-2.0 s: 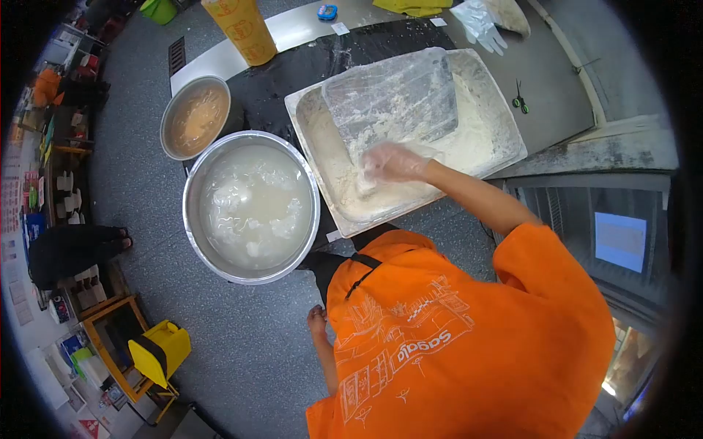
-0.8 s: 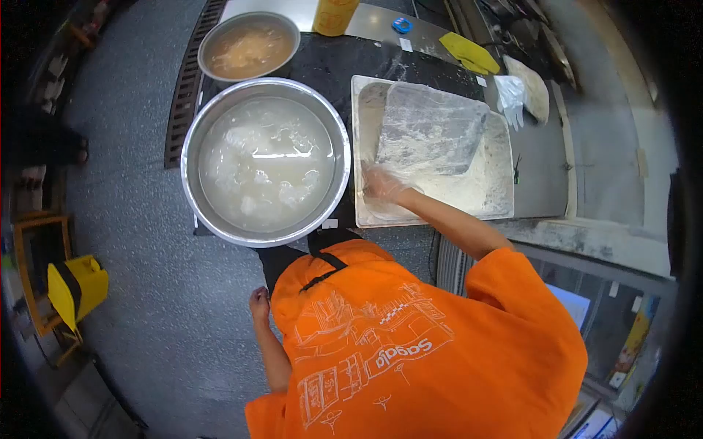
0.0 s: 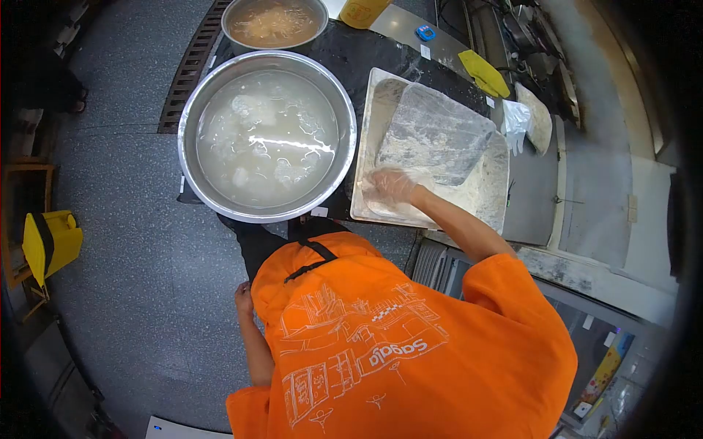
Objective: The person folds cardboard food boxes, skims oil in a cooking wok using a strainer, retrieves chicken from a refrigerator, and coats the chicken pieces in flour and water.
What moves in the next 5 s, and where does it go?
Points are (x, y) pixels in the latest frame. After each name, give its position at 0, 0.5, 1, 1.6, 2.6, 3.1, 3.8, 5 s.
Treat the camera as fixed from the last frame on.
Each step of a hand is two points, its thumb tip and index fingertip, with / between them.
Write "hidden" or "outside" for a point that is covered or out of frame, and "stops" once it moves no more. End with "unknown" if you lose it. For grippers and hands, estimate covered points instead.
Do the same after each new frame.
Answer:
flour-coated chicken piece: (371, 189) (370, 181) hidden hidden (372, 185) (386, 173) (416, 137) (271, 140)
right hand: (372, 195)/(374, 175) (370, 187)/(370, 172) (372, 198)/(369, 173) (370, 195)/(371, 180) (372, 188)/(367, 171) (406, 173)/(405, 158) (435, 127)/(442, 132) (278, 135)/(279, 128)

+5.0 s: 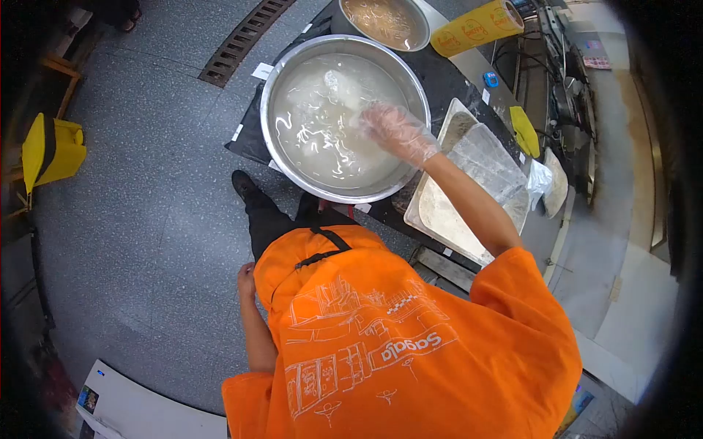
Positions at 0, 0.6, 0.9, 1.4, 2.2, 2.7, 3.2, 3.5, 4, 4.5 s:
flour-coated chicken piece: (358, 124) (356, 134) (359, 131) (474, 160) (425, 189) (427, 189) (437, 170) (429, 181) (417, 199) (437, 177)
clear plastic container: (485, 172) (485, 172) (485, 172) (485, 172) (485, 172) (485, 172) (485, 172) (493, 185) stops
left hand: (255, 265)/(255, 262) (252, 269)/(252, 268) (254, 268)/(254, 267) (258, 256)/(260, 254) (269, 240)/(270, 238) (265, 246)/(267, 243) (266, 244)/(267, 243) (258, 255)/(260, 253) (257, 249)/(259, 248) (264, 254)/(266, 252)
right hand: (371, 123)/(372, 116) (368, 129)/(368, 121) (375, 128)/(377, 119) (493, 169)/(496, 156) (450, 216)/(447, 205) (431, 191)/(433, 180) (438, 164)/(434, 162) (444, 169)/(440, 170) (416, 191)/(426, 177) (434, 184)/(440, 182)

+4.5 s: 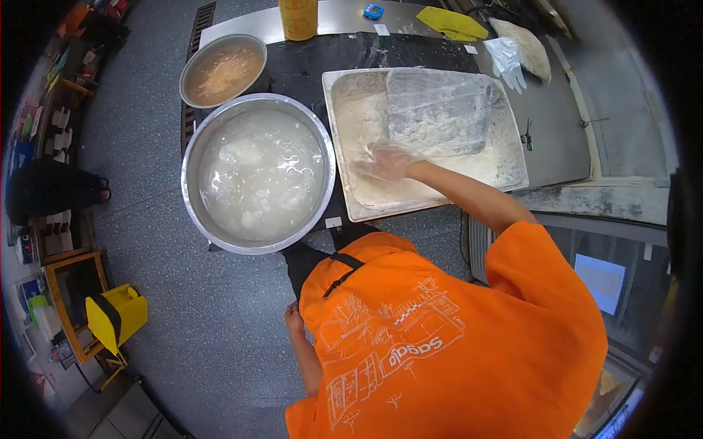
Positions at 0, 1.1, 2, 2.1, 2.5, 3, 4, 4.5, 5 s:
flour-coated chicken piece: (366, 157) (370, 186) (367, 176) (366, 173) (363, 159) (359, 155) (362, 174) (363, 184) (368, 186)
right hand: (367, 165)/(380, 154) (368, 190)/(374, 176) (372, 186)/(370, 170) (365, 192)/(367, 175) (363, 169)/(364, 150) (361, 157)/(360, 150) (370, 187)/(366, 166) (371, 191)/(369, 177) (371, 188)/(371, 174)

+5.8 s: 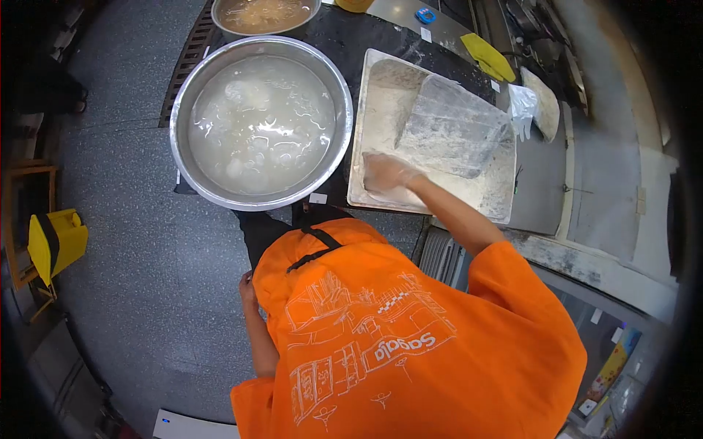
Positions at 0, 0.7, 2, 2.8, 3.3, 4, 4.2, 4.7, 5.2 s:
flour-coated chicken piece: (371, 166) (371, 161) (381, 87) (262, 118) (264, 110) (252, 104) (257, 84) (258, 133) (379, 148)
right hand: (377, 181)/(376, 162) (378, 163)/(380, 155) (420, 100)/(420, 90) (274, 119)/(265, 110) (275, 112)/(266, 105) (282, 83)/(268, 72) (286, 55)/(272, 47) (284, 112)/(283, 104) (405, 156)/(402, 151)

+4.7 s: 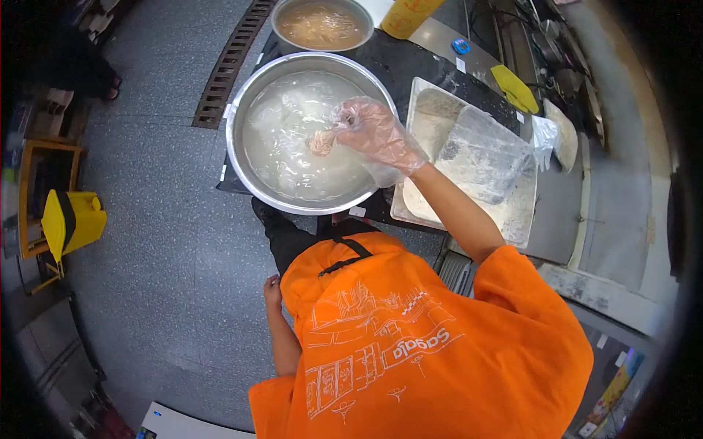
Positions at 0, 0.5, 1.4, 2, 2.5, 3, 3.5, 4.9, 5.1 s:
flour-coated chicken piece: (323, 142) (424, 169) (413, 171) (407, 173) (414, 146) (406, 176) (405, 187) hidden (412, 179)
right hand: (349, 126)/(349, 119) (446, 178)/(444, 173) (443, 183)/(443, 184) (403, 177)/(413, 154) (406, 156)/(416, 142) (406, 183)/(406, 163) (406, 192)/(403, 170) (402, 191)/(401, 167) (411, 187)/(404, 168)

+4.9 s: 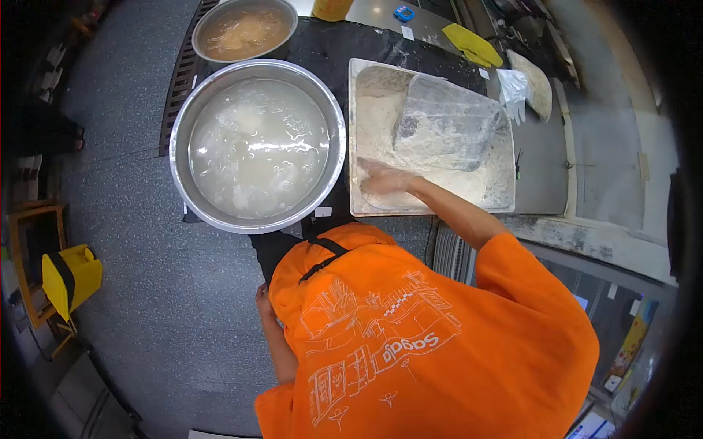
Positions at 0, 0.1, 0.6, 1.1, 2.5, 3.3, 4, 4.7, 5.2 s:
flour-coated chicken piece: hidden (370, 168) hidden hidden hidden (365, 149) (366, 178) (367, 165) (367, 178)
right hand: (364, 182)/(358, 156) (370, 178)/(361, 158) (365, 181)/(371, 174) (361, 182)/(361, 176) (360, 184)/(361, 165) (364, 166)/(365, 153) (368, 188)/(369, 169) (377, 169)/(368, 154) (372, 185)/(367, 166)

